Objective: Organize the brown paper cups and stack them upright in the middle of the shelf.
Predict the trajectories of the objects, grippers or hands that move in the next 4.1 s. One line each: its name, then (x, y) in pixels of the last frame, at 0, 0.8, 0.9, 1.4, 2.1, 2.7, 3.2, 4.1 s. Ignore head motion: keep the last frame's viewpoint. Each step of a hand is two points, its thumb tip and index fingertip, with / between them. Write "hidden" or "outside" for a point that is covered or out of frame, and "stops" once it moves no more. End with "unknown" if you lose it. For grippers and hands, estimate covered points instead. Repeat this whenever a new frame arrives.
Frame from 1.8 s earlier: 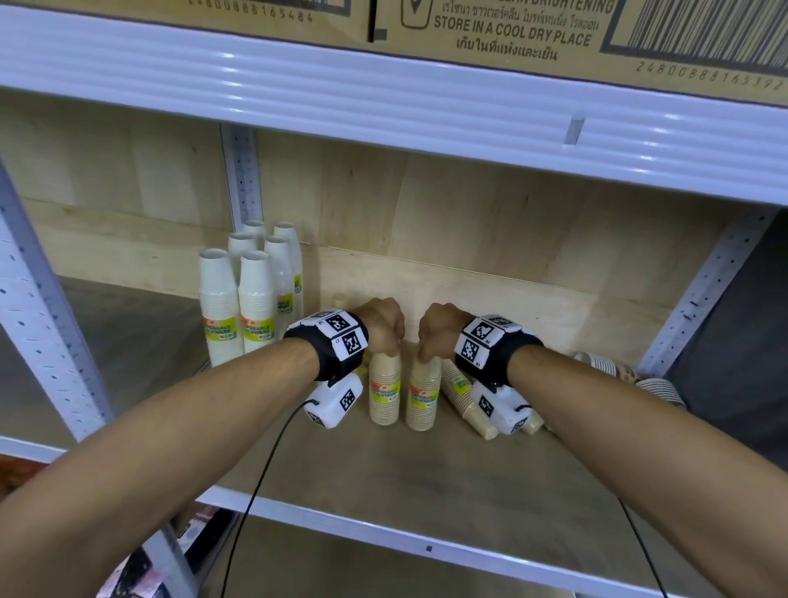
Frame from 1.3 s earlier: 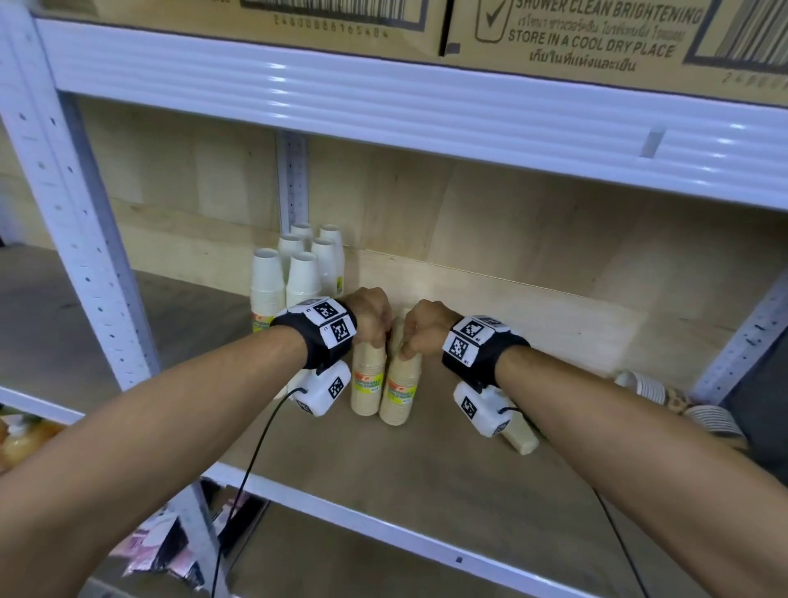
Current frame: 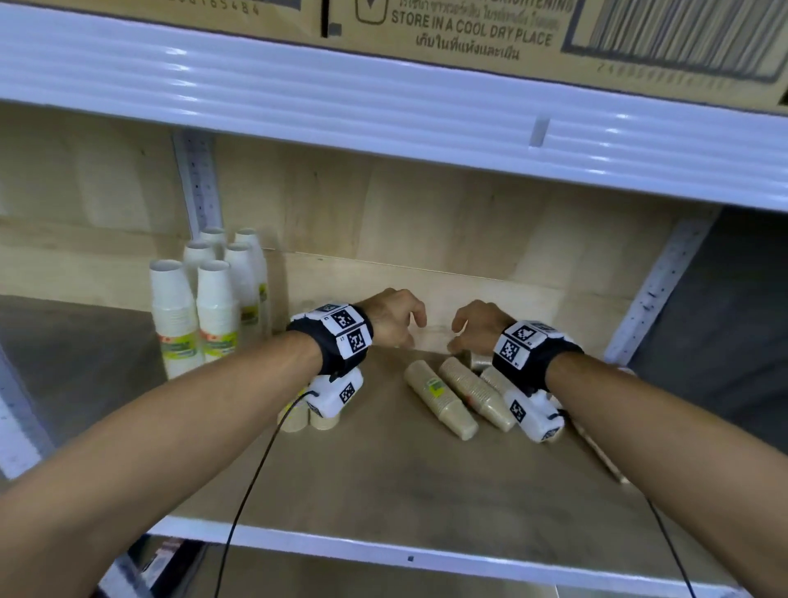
stack of brown paper cups: (441, 398) (458, 396) (457, 397) (455, 394) (442, 374) (441, 381) (444, 385) (446, 386)
stack of brown paper cups: (478, 393) (490, 367) (487, 368) (485, 371) (498, 386) (490, 387) stops
left hand: (415, 346)/(424, 325) (466, 431)/(472, 409) (455, 431)/(468, 412) (455, 424)/(469, 408) (449, 361)/(450, 335) (455, 357)/(460, 333) (462, 351)/(460, 332) (467, 355)/(462, 337)
right hand: (450, 347)/(456, 333) (491, 409)/(493, 385) (484, 409)/(491, 390) (491, 407)/(493, 393) (479, 353)/(485, 344) stops

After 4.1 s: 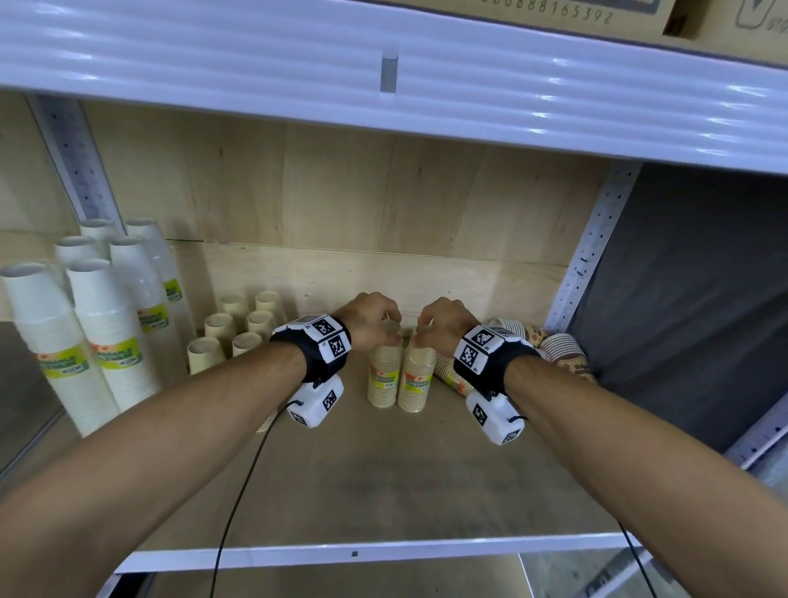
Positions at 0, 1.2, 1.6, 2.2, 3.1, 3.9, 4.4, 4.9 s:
stack of brown paper cups: (384, 372) (195, 423) (196, 425) (187, 393) stops
stack of brown paper cups: (416, 375) (244, 425) (230, 426) (227, 372) stops
stack of brown paper cups: (445, 337) (445, 337) (445, 337) (445, 337) (445, 337) (467, 336) (467, 329) (420, 320)
left hand: (402, 338)/(398, 319) (184, 396)/(188, 374) (186, 395)/(187, 372) (250, 322)/(252, 303) (430, 320)/(435, 305) (457, 354)/(455, 328) (455, 350)/(455, 321) (427, 338)/(425, 308)
right hand: (415, 340)/(422, 328) (229, 394)/(239, 374) (208, 401)/(220, 369) (289, 331)/(303, 317) (476, 367)/(482, 351) (462, 395)/(467, 365) (465, 388)/(471, 364) (451, 349)/(459, 329)

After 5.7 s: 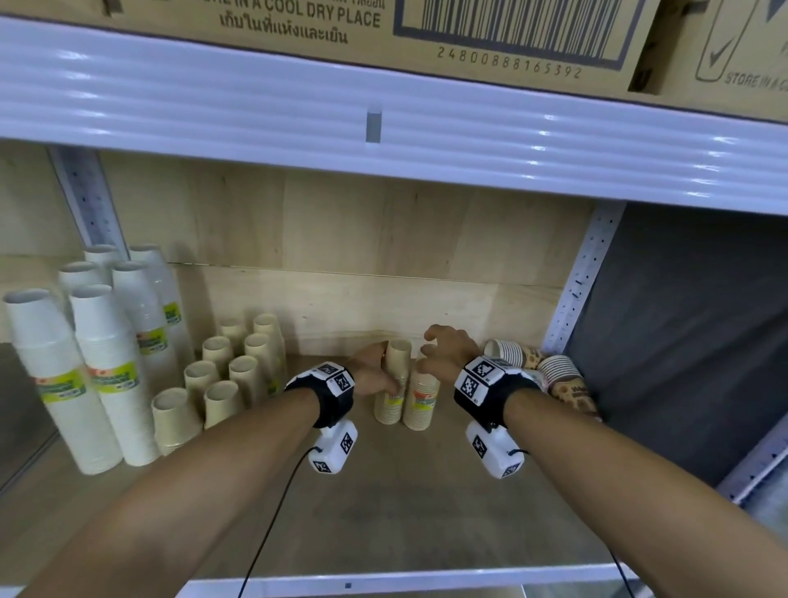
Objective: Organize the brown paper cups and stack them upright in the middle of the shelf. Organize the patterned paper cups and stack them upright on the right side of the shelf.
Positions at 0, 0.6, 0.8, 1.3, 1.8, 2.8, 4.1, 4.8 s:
stack of brown paper cups: (393, 382) (392, 392) (392, 391) (389, 393) (316, 436) (155, 498) (149, 456) (149, 456)
stack of brown paper cups: (421, 397) (422, 396) (422, 396) (421, 396) (366, 432) (213, 484) (202, 437) (202, 437)
left hand: (402, 393)/(403, 362) (410, 346)/(407, 336) (413, 346)/(407, 333) (404, 353)/(405, 341) (323, 387)/(322, 379) (160, 452)/(158, 433) (430, 343)/(435, 322) (545, 426)/(564, 396)
right hand: (416, 362)/(424, 339) (422, 356)/(428, 350) (419, 357)/(428, 353) (416, 364)/(421, 346) (354, 393)/(363, 375) (174, 463)/(196, 430) (493, 354)/(510, 354) (581, 405)/(596, 391)

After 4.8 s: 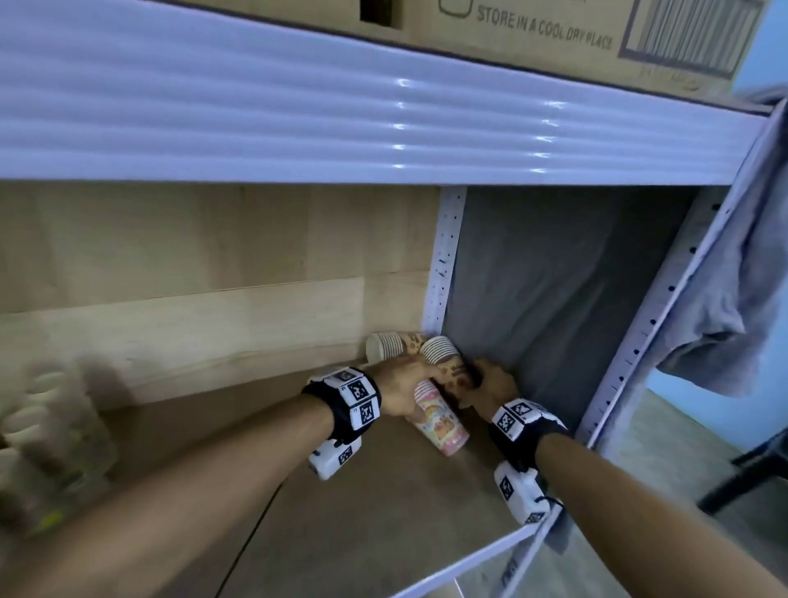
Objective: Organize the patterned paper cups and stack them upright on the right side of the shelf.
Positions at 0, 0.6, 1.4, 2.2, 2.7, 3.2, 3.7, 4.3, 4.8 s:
stack of pink patterned cups: (437, 418) (444, 419) (436, 397) (318, 424) (264, 451) (250, 463) (250, 465) (229, 477) (144, 516)
stack of brown patterned cups: (448, 365) (450, 363) (459, 367) (410, 424) (323, 446) (307, 458) (308, 460) (288, 475) (214, 498)
left hand: (425, 420)/(440, 383) (426, 432)/(450, 401) (425, 423)/(432, 383) (334, 433)/(322, 392) (285, 460)/(283, 422) (269, 471)/(269, 428) (267, 470)/(268, 425) (255, 453)/(250, 416) (162, 490)/(178, 433)
right hand: (458, 387)/(470, 367) (459, 391)/(470, 373) (470, 371)/(473, 363) (394, 375)/(397, 374) (320, 409)/(322, 396) (290, 434)/(292, 413) (293, 434)/(295, 415) (278, 439)/(277, 425) (201, 464)/(207, 441)

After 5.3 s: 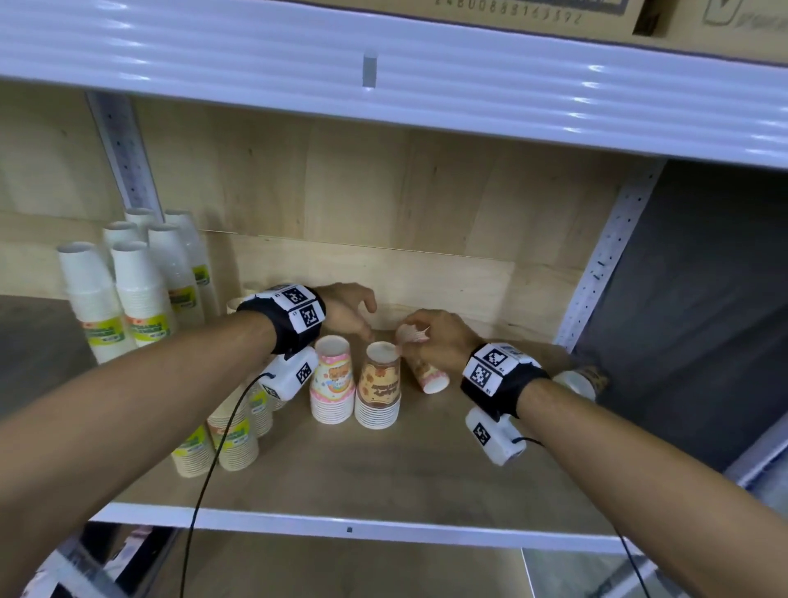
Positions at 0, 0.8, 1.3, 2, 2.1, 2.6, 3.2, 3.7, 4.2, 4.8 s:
stack of pink patterned cups: (424, 364) (442, 371) (436, 353) (467, 354) (475, 355) (481, 357) (493, 351) (496, 363) (499, 365) (491, 343)
stack of brown patterned cups: (581, 383) (583, 394) (577, 390) (547, 384) (543, 380) (537, 377) (557, 352) (523, 366) (538, 367) (524, 347)
left hand: (375, 336)/(374, 310) (453, 365)/(458, 333) (447, 366)/(438, 351) (447, 381)/(440, 358) (451, 381)/(444, 355) (454, 371)/(449, 356) (484, 329)/(478, 307) (493, 345)/(487, 326) (500, 337)/(488, 317) (485, 325)/(477, 305)
right hand: (395, 347)/(405, 323) (556, 378)/(556, 365) (543, 374)/(548, 375) (533, 386)/(535, 360) (534, 387)/(535, 364) (521, 398)/(533, 365) (527, 367)/(545, 346) (493, 378)/(509, 356) (519, 352)/(518, 319) (516, 326)/(506, 313)

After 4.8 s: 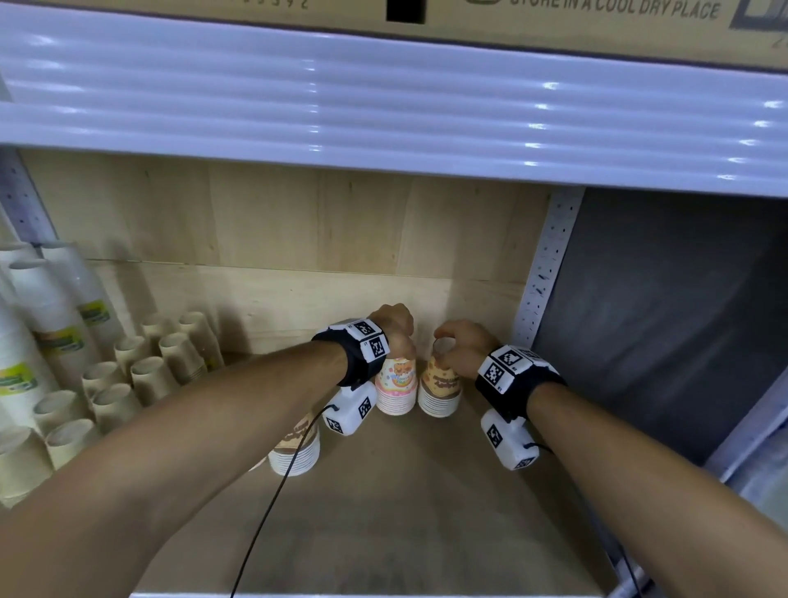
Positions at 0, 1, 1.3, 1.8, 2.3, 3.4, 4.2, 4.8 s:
stack of pink patterned cups: (240, 424) (240, 424) (240, 424) (240, 424) (205, 460) (331, 382) (408, 376) (408, 377)
stack of brown patterned cups: (294, 446) (294, 446) (294, 446) (294, 446) (291, 430) (405, 380) (446, 381) (445, 381)
stack of pink patterned cups: (396, 380) (404, 336) (401, 335) (374, 385) (374, 385) (374, 385) hidden hidden
stack of brown patterned cups: (440, 380) (439, 355) (441, 352) (441, 342) (442, 331) stops
left hand: (412, 352)/(407, 329) (417, 319)/(413, 303) (411, 315)/(403, 296) (313, 316)/(301, 301) (245, 387)/(240, 381) (354, 337)/(348, 309) (421, 353)/(413, 342) (423, 353)/(415, 341)
right hand: (444, 352)/(437, 337) (438, 322)/(436, 332) (437, 321)/(435, 324) (328, 333)/(330, 314) (278, 418)/(260, 387) (401, 351)/(392, 333) (441, 345)/(435, 344) (442, 349)/(436, 347)

